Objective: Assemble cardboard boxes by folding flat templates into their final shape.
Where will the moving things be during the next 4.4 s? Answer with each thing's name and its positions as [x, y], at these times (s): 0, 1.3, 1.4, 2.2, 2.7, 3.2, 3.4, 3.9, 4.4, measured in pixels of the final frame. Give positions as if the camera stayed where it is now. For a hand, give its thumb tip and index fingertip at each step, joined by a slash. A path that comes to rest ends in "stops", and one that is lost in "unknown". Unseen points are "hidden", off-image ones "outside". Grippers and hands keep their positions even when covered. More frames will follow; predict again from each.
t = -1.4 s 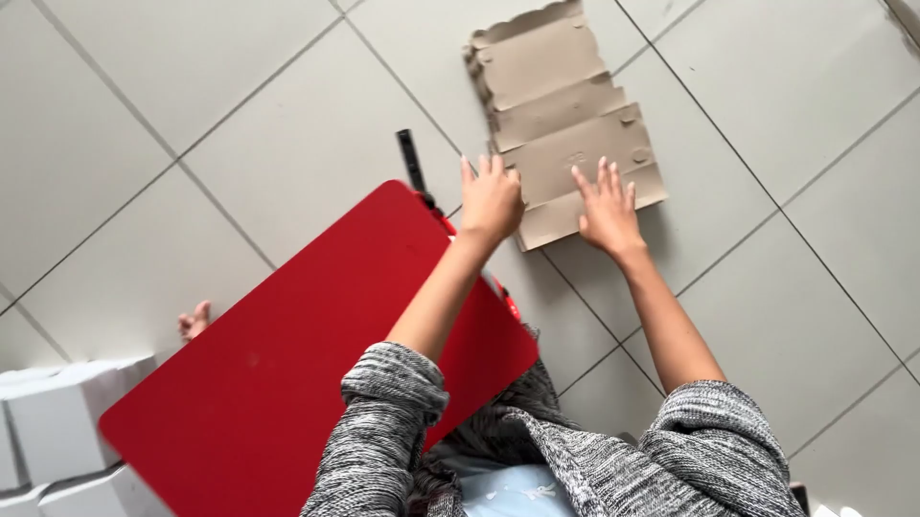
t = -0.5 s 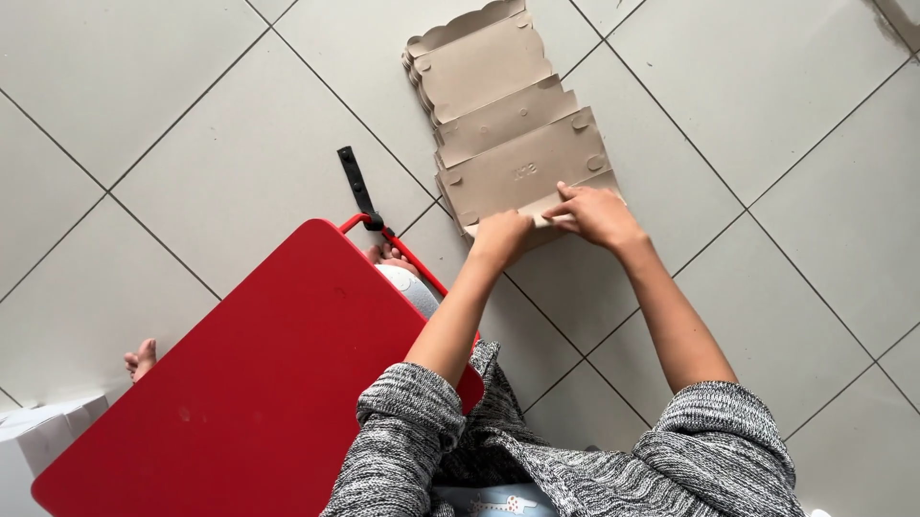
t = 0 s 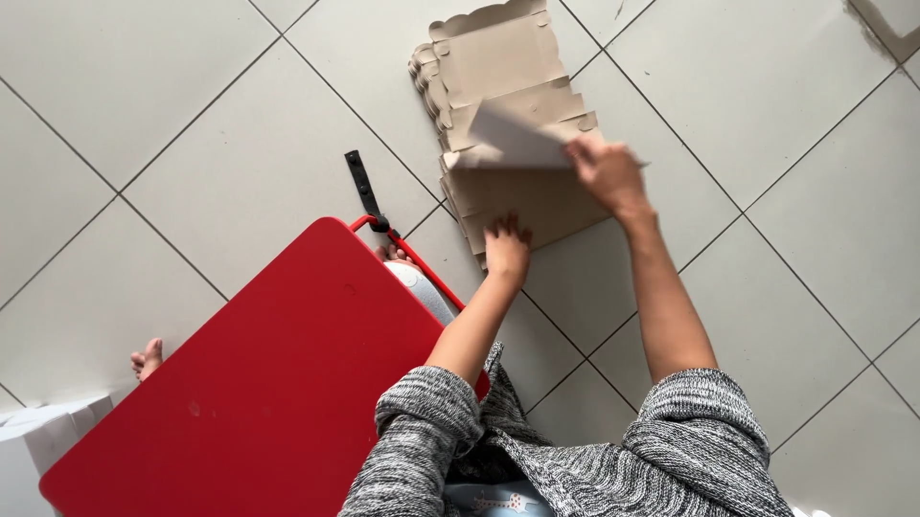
white and brown cardboard box template: [515, 122] [207, 494] [219, 466] [235, 498] [256, 453] [257, 440] [256, 445] [267, 446] [269, 445]
left hand: [520, 248]/[529, 232] outside/[223, 510] [334, 515]/[320, 475] outside [270, 453]/[252, 428] [275, 447]/[226, 420] [277, 447]/[227, 422] [286, 433]/[235, 395] [283, 428]/[229, 398]
right hand: [568, 148]/[571, 152] [326, 475]/[315, 454] [338, 456]/[318, 438] [399, 473]/[383, 469] [319, 396]/[313, 360] [321, 398]/[288, 360] [282, 388]/[202, 365] [272, 405]/[239, 386] [290, 381]/[258, 360]

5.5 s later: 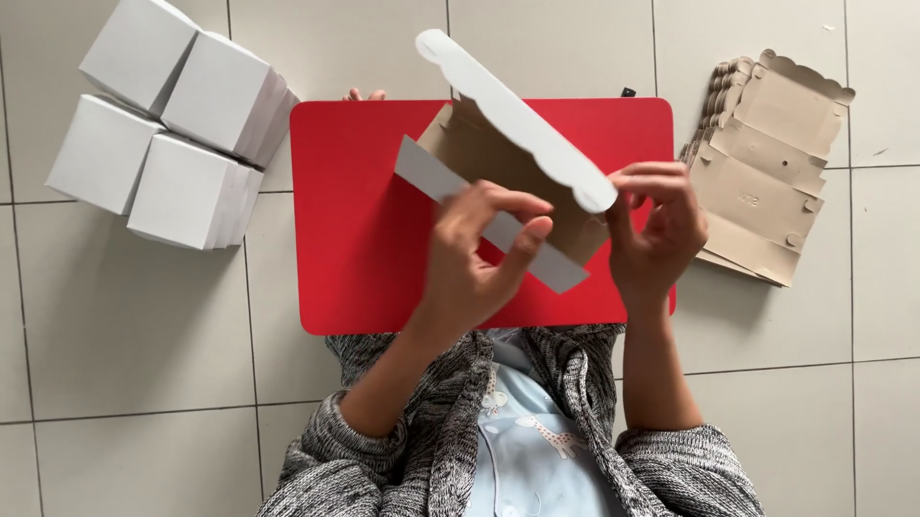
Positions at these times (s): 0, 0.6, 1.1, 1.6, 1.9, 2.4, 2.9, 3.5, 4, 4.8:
white and brown cardboard box template: [503, 169] [467, 167] [459, 168] [463, 166] [477, 177] [526, 201] [521, 230] [508, 242] [498, 212] [480, 156]
left hand: [552, 228]/[548, 211] [537, 223]/[523, 218] [534, 226]/[546, 214] [529, 231]/[539, 214] [546, 261]/[546, 245] [495, 287]/[497, 293] [539, 385]/[534, 233] [526, 269]/[527, 264] [539, 284]/[559, 219] [479, 311]/[482, 201]
right hand: [605, 177]/[612, 183] [562, 218]/[568, 218] [548, 224]/[556, 225] [538, 236]/[542, 236] [534, 252]/[571, 238] [653, 150]/[643, 91] [625, 193]/[623, 198] [564, 275]/[566, 281] [569, 240]/[562, 247] [476, 290]/[464, 283]

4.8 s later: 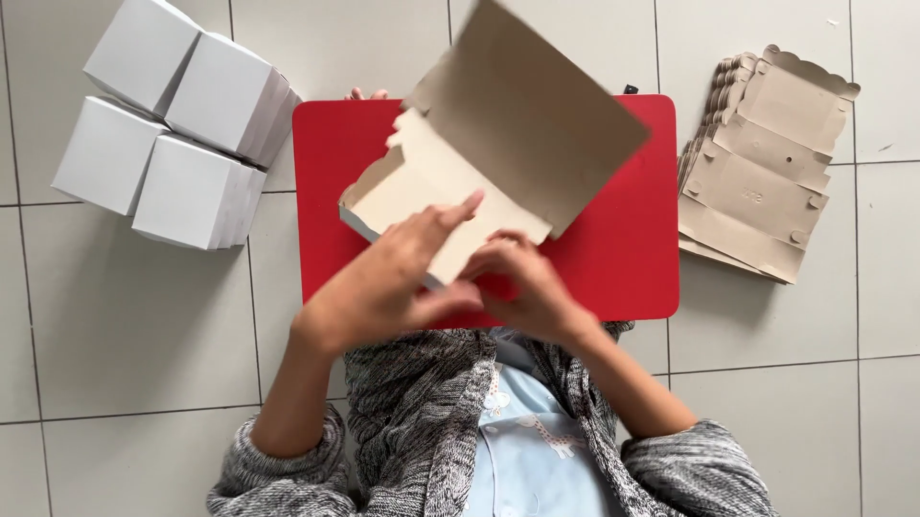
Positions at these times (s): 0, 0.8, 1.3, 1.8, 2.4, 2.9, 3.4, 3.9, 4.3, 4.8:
white and brown cardboard box template: [482, 151] [485, 152] [466, 144] [437, 155] [428, 157] [441, 155] [445, 157] [454, 162] [444, 154] [423, 159]
left hand: [482, 306]/[484, 195] [507, 237]/[517, 210] [508, 223]/[512, 193] [487, 238]/[478, 239] [487, 214]/[482, 218] [477, 225]/[498, 217] [487, 226]/[505, 221] [493, 270]/[522, 211] [488, 243]/[496, 221] [478, 223]/[484, 214]
right hand: [478, 286]/[466, 279] [646, 144]/[655, 119] [571, 191]/[620, 127] [507, 285]/[500, 268] [531, 231]/[531, 235] [524, 228]/[522, 232] [522, 229]/[523, 235] [501, 241]/[544, 226] [527, 228]/[528, 220] [512, 234]/[509, 237]

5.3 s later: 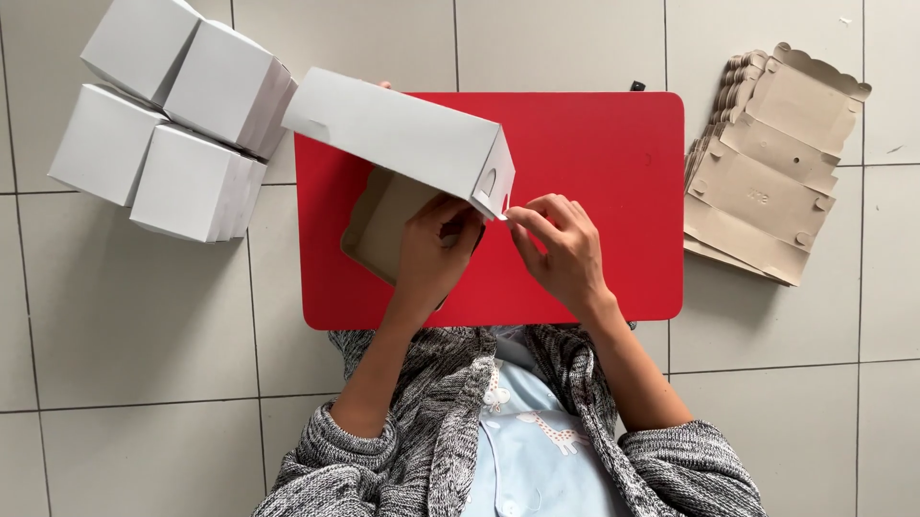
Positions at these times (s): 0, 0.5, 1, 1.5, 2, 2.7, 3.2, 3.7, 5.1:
white and brown cardboard box template: [410, 161] [413, 162] [415, 169] [396, 169] [505, 188] [501, 180] [507, 178] [498, 185] [482, 208]
left hand: [477, 212]/[487, 204] [482, 210]/[489, 204] [507, 239]/[496, 218] [505, 232]/[502, 209] [537, 297]/[559, 236] [523, 202]/[521, 202] [483, 152]/[494, 161] [500, 184]/[514, 186] [511, 204]/[532, 198]
right hand: [516, 219]/[509, 221] [517, 210]/[509, 211] [504, 224]/[501, 221] [577, 184]/[565, 155] [592, 244]/[593, 158] [564, 188]/[573, 151] [602, 162]/[591, 204] [581, 216]/[534, 173] [510, 191]/[512, 194]

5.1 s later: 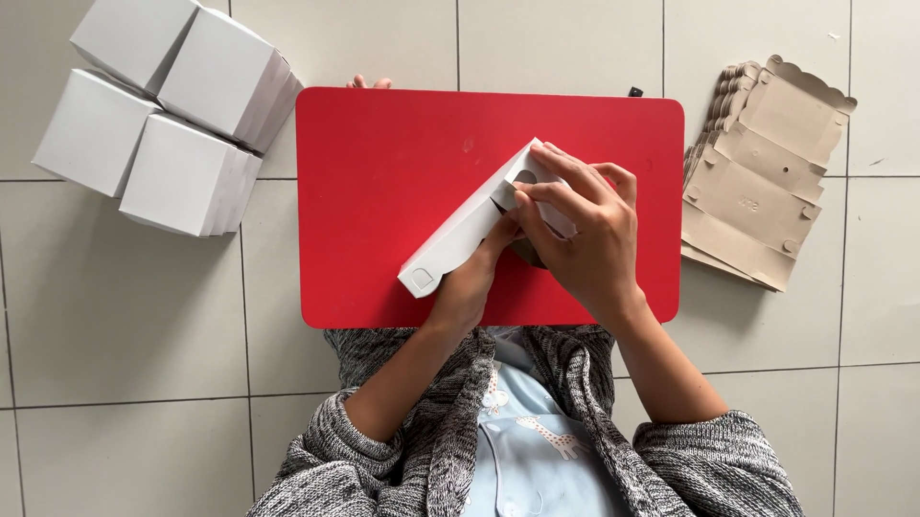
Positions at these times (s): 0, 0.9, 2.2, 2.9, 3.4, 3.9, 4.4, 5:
white and brown cardboard box template: [492, 208] [495, 201] [476, 186] [478, 203] [480, 184] [478, 176] [478, 170] [507, 151]
left hand: [521, 205]/[541, 200] [509, 207]/[523, 200] [545, 264]/[534, 212] [514, 226]/[514, 215] [526, 209]/[528, 201] [524, 204]/[528, 194] [502, 201]/[525, 203] [496, 295]/[514, 247]
right hand: [520, 193]/[522, 196] [520, 193]/[524, 196] [502, 209]/[511, 150] [509, 234]/[521, 175] [543, 203]/[547, 208] [543, 201]/[540, 201] [541, 217]/[534, 206] [614, 156]/[621, 141]

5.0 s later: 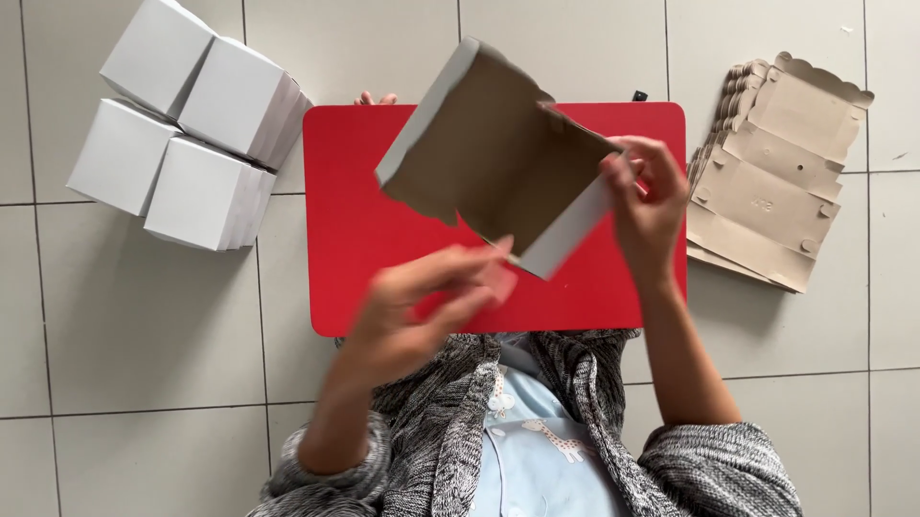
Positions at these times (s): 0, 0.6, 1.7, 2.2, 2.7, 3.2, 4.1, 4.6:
white and brown cardboard box template: [503, 158] [541, 235] [514, 205] [494, 223] [483, 213] [198, 135] [88, 136] [68, 140]
left hand: [486, 299]/[502, 251] [501, 224]/[498, 168] [524, 236]/[477, 143] [515, 279]/[479, 208] [453, 257]/[416, 217] [198, 195]/[157, 181] [83, 182]/[56, 183] [91, 178]/[24, 194]
right hand: [608, 160]/[615, 144] [557, 183]/[574, 142] [526, 319]/[584, 190] [539, 255]/[561, 215] [546, 238]/[548, 205] [269, 127]/[256, 95] [145, 103]/[137, 91] [102, 84]/[122, 42]

